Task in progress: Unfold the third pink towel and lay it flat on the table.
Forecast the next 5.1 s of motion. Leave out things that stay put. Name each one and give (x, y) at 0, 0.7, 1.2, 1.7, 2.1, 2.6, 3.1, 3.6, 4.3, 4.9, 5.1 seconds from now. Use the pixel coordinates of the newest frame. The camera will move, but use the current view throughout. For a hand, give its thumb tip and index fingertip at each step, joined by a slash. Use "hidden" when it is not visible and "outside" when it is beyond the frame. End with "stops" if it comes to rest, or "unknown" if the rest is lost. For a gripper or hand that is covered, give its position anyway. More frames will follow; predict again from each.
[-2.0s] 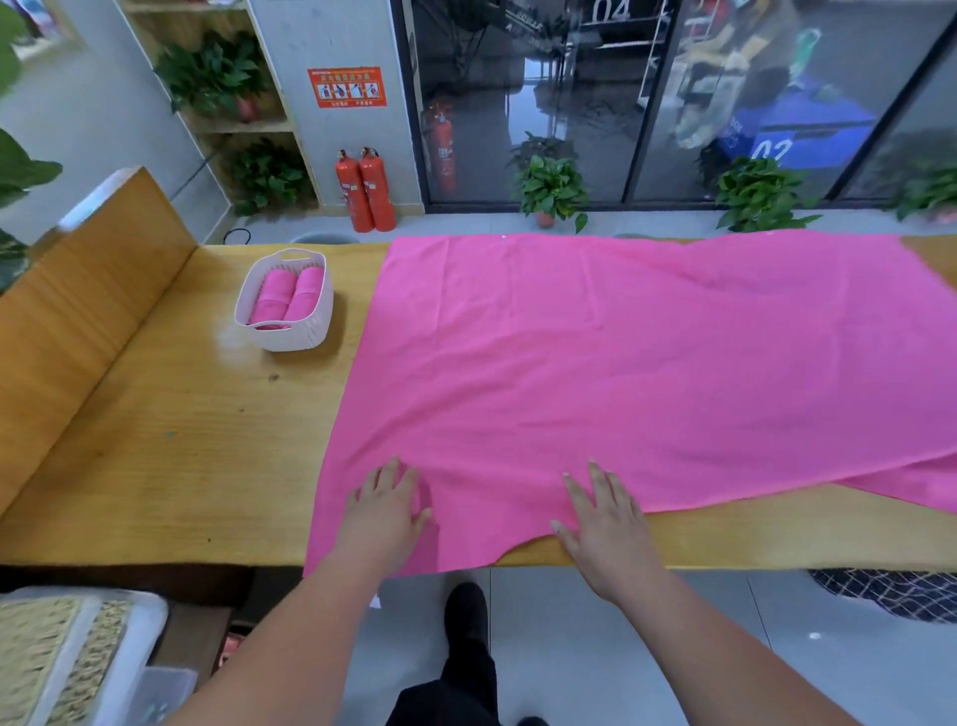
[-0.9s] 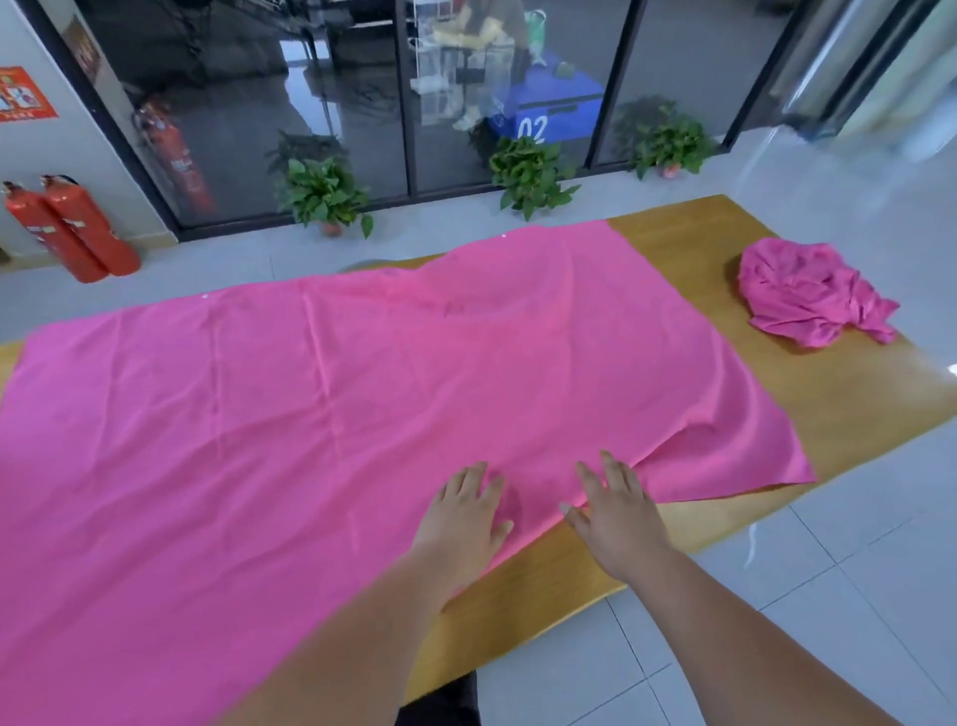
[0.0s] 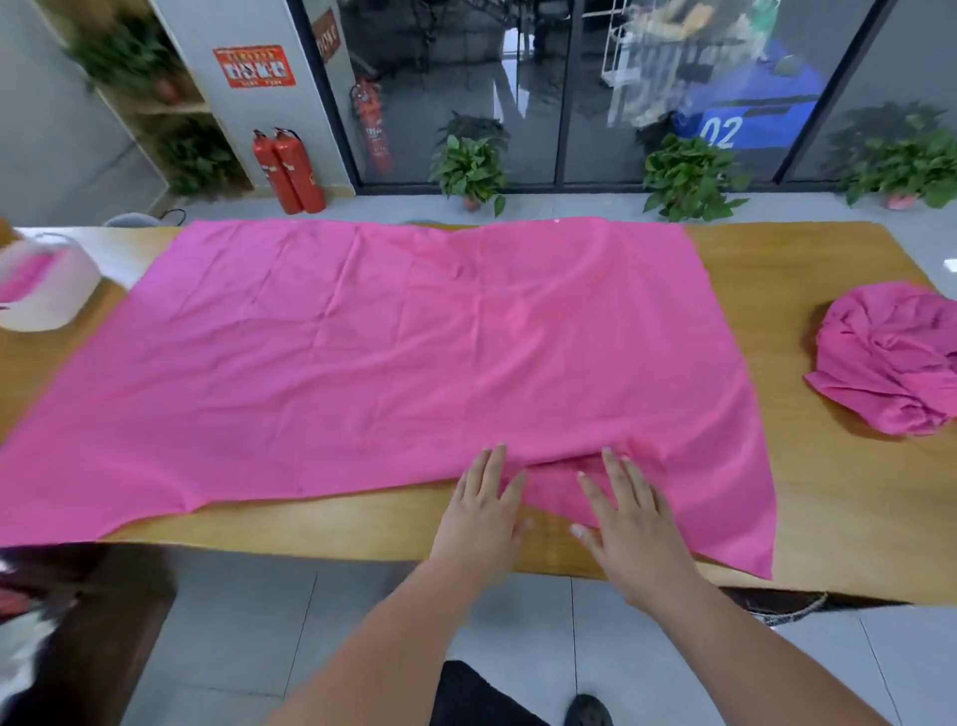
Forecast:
large pink towel: (434, 352) (445, 376) (426, 375) (397, 386) (397, 386) (397, 386) (420, 372) (431, 378) (426, 395) (295, 374) (295, 374)
left hand: (527, 514)/(519, 470) (613, 621)/(600, 583) (587, 613)/(575, 572) (623, 558)/(611, 519) (609, 426)/(596, 397) (570, 308)/(557, 282) (567, 288)/(548, 266) (573, 315)/(555, 292) (615, 516)/(585, 481) (657, 595)/(637, 529) (621, 577)/(603, 512)
right hand: (576, 521)/(589, 479) (691, 617)/(669, 582) (722, 604)/(735, 561) (758, 550)/(775, 547) (707, 422)/(724, 413) (636, 296)/(650, 273) (645, 271)/(665, 262) (645, 323)/(655, 303) (712, 514)/(717, 460) (829, 617)/(795, 521) (783, 575)/(742, 493)

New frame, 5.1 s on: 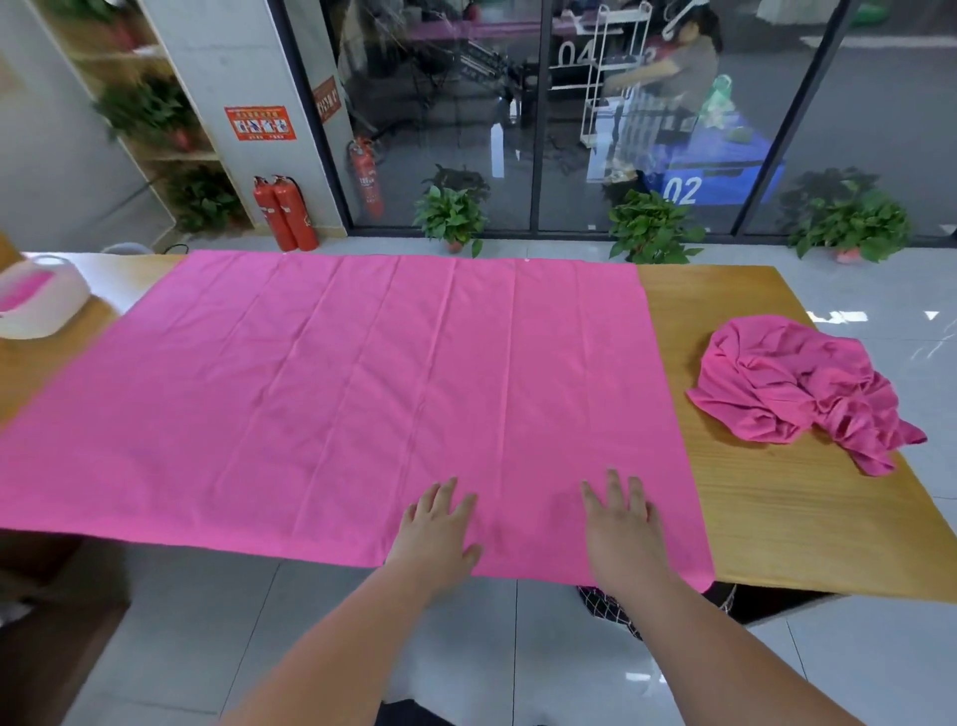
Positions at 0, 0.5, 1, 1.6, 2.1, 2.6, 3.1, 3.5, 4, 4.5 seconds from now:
large pink towel: (366, 389) (366, 389) (366, 389) (366, 389) (366, 389) (366, 389) (366, 389) (366, 389) (316, 420) (335, 401)
left hand: (477, 539)/(472, 487) (300, 495)/(293, 445) (91, 498)/(79, 456) (7, 476)/outside (27, 422)/(28, 389) (41, 403)/(70, 363) (10, 392)/(48, 366) (31, 375)/(57, 347) (56, 354)/(78, 333) (69, 331)/(89, 328)
right hand: (615, 541)/(590, 473) (384, 474)/(383, 426) (146, 463)/(173, 414) (47, 434)/(71, 397) (75, 395)/(104, 368) (74, 385)/(108, 361) (26, 402)/(62, 374) outside/(37, 366) (22, 400)/(46, 366) outside/(15, 371)

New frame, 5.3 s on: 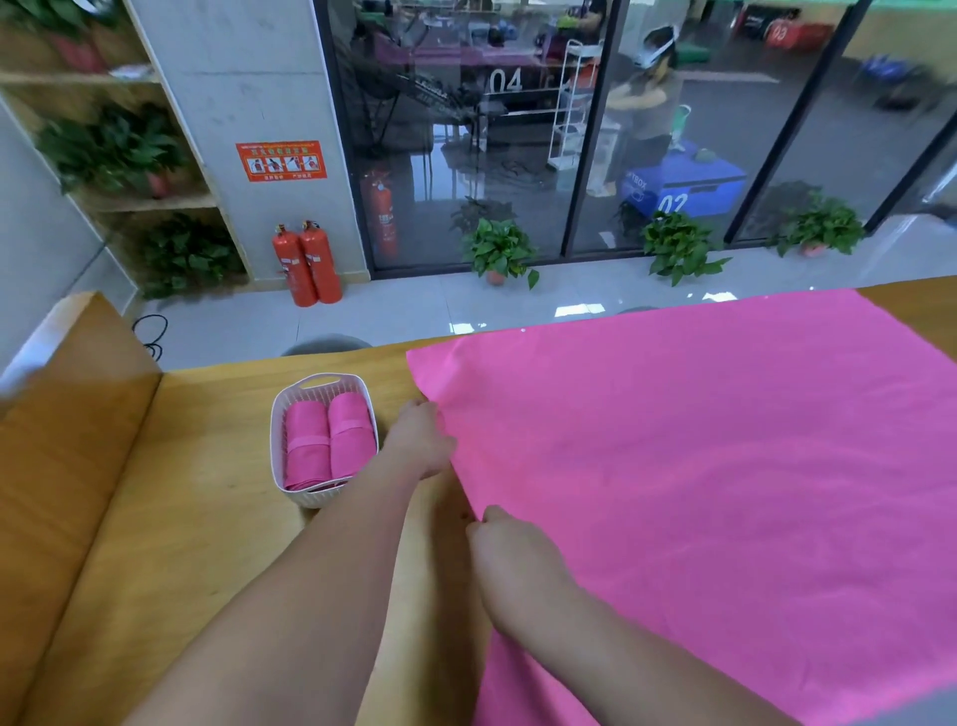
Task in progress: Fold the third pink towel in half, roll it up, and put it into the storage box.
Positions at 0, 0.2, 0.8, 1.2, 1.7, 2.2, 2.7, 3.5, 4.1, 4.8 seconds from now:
large pink towel: (718, 479) (751, 469) (919, 469) outside outside outside outside outside outside outside
left hand: (441, 443)/(438, 429) (484, 405)/(473, 405) (681, 314)/(657, 324) (850, 309)/(811, 328) outside/(902, 256) outside outside outside outside outside
right hand: (506, 554)/(488, 539) (559, 514)/(544, 507) (855, 454)/(818, 438) outside outside outside outside outside outside outside

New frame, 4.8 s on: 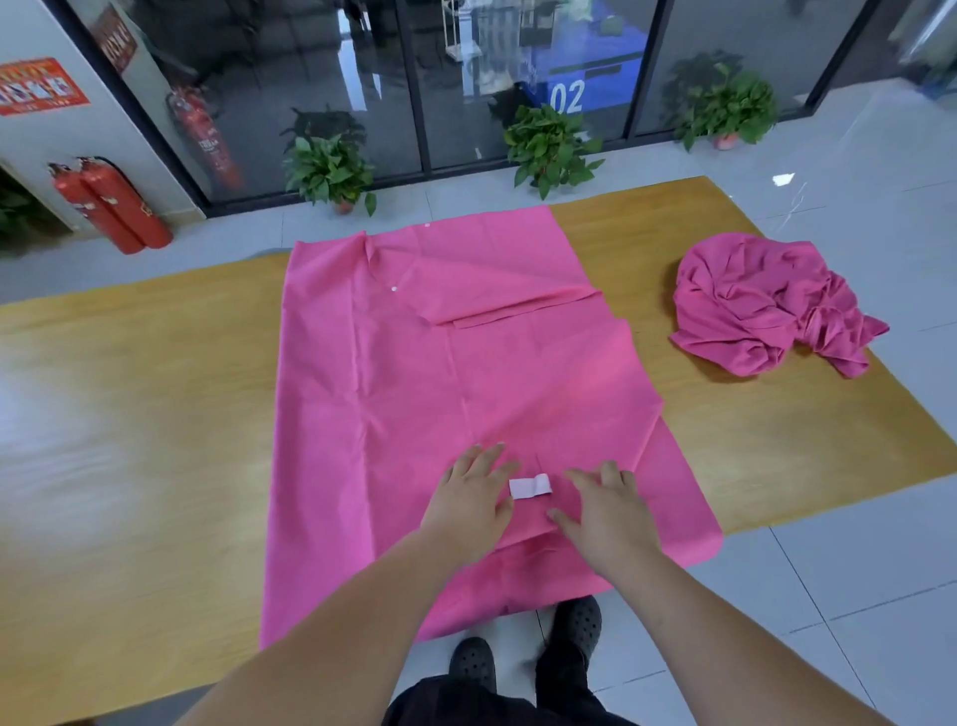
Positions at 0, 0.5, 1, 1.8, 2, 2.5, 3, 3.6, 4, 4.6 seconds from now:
large pink towel: (456, 404) (457, 415) (463, 422) (476, 435) (485, 441) (497, 448) (484, 439) (479, 428) (475, 430) (484, 439)
left hand: (502, 497)/(514, 457) (505, 552)/(520, 508) (516, 574)/(513, 549) (441, 580)/(446, 563) (430, 613)/(431, 592) (420, 618)/(420, 600) (440, 698)/(455, 677) (496, 647)/(496, 659) (480, 635)/(483, 644) (466, 626)/(485, 646)
right hand: (551, 507)/(568, 470) (582, 524)/(574, 501) (655, 494)/(650, 498) (670, 484)/(672, 474) (714, 488)/(708, 495) (760, 483)/(740, 496) (741, 549)/(730, 553) (708, 562)/(704, 548) (713, 565)/(713, 554) (734, 541)/(734, 559)

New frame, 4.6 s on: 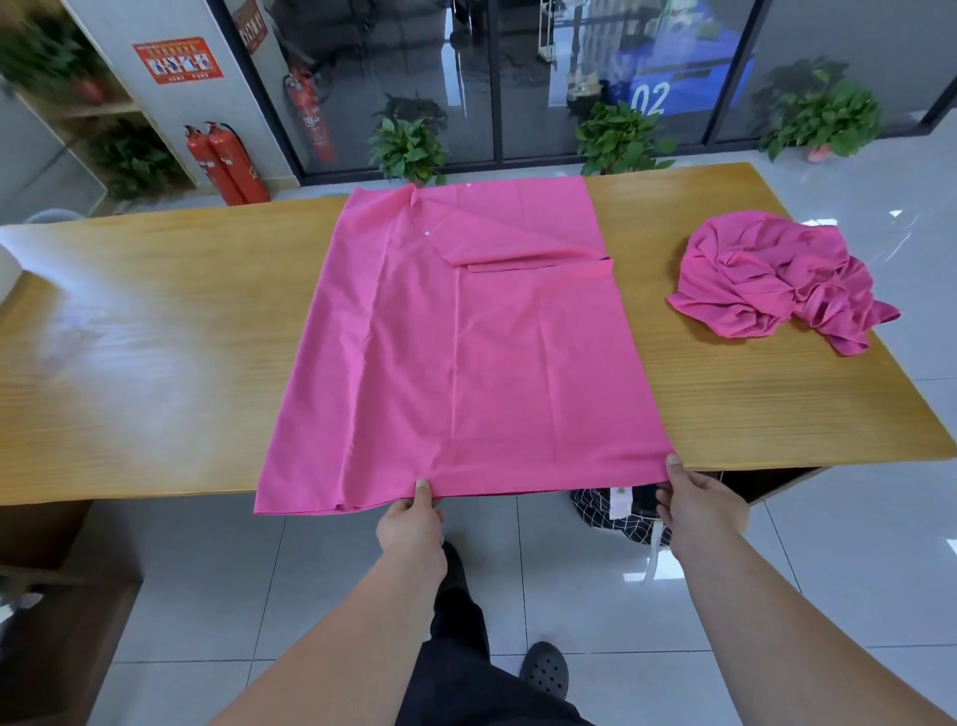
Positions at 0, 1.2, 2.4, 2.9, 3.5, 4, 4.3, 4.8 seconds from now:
large pink towel: (464, 337) (466, 341) (436, 344) (421, 342) (402, 351) (393, 367) (379, 364) (372, 379)
left hand: (421, 483)/(434, 503) (424, 491)/(434, 524) (290, 515)/(269, 526) (242, 507)/(252, 510) (237, 468)/(241, 493) (180, 533)/(193, 538) (223, 487)/(221, 447) (292, 468)/(296, 418)
right hand: (668, 454)/(668, 474) (687, 447)/(683, 469) (459, 491)/(470, 502) (455, 486)/(464, 503) (447, 474)/(453, 486) (414, 537)/(424, 545) (437, 498)/(471, 482) (409, 470)/(415, 425)

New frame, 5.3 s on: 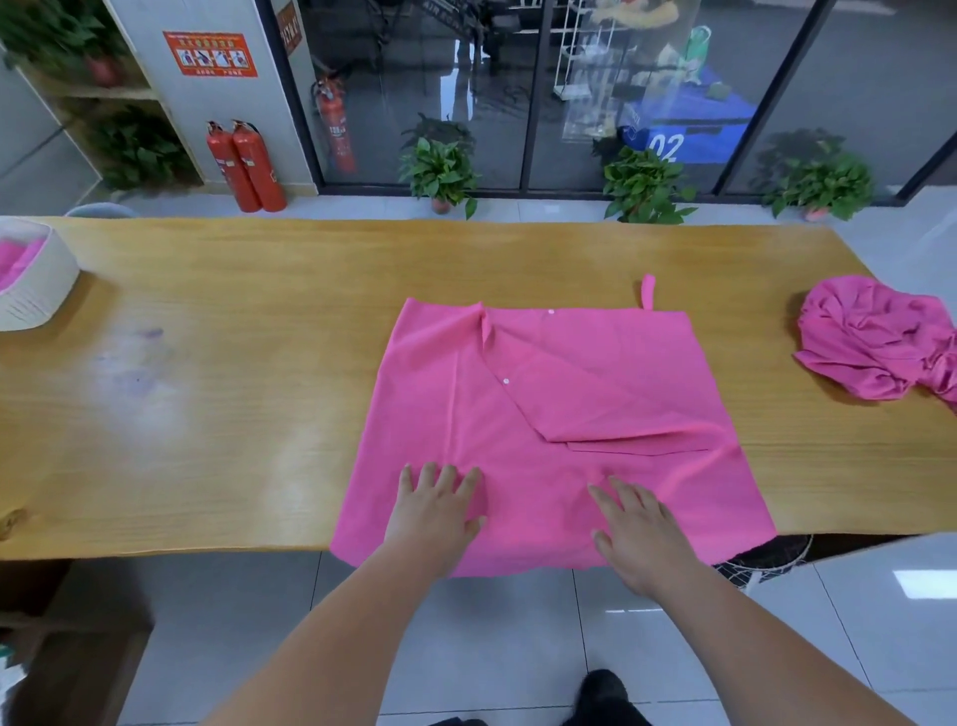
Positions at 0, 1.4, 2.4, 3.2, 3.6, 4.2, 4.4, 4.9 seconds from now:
large pink towel: (546, 442) (576, 420) (574, 388) (579, 385) (584, 380) (573, 378) (580, 364) (577, 384)
left hand: (482, 512)/(473, 461) (550, 368)/(536, 334) (548, 311)/(540, 312) (549, 298)/(544, 299) (540, 279)/(543, 281) (519, 281)/(518, 279) (522, 281)/(517, 280) (528, 282)/(532, 279)
right hand: (595, 524)/(595, 478) (675, 336)/(663, 319) (684, 321)/(679, 314) (680, 304)/(683, 299) (696, 282)/(693, 284) (647, 257)/(650, 258) (642, 268)/(641, 264) (689, 280)/(691, 282)

